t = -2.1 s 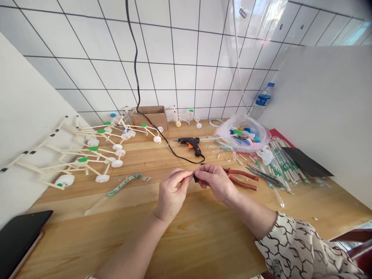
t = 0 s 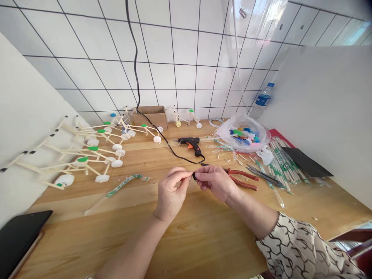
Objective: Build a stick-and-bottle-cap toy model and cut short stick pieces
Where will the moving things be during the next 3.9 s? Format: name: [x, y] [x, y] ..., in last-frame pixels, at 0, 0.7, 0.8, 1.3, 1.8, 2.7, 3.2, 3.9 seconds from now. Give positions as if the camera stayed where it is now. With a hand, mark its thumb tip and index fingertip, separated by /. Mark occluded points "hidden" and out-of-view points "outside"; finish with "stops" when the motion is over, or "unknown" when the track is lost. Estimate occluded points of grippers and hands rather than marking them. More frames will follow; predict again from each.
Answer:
short stick with black wrapping: [194, 176] [194, 176] [194, 176] [193, 177] [192, 176] [176, 166] [175, 164] [173, 163]
black and orange hot glue gun: [191, 143] [191, 143] [191, 143] [191, 143] [191, 143] [190, 142] [192, 137] [211, 149]
left hand: [190, 176]/[195, 176] [194, 177]/[196, 175] [194, 177]/[196, 174] [193, 177]/[198, 176] [194, 177]/[195, 175] [179, 166]/[177, 164] [177, 164]/[176, 163] [174, 163]/[173, 162]
right hand: [194, 175]/[194, 177] [196, 176]/[195, 178] [196, 177]/[194, 178] [195, 180]/[194, 177] [195, 179]/[194, 172] [190, 147]/[196, 146] [197, 142]/[199, 143] [214, 160]/[217, 160]

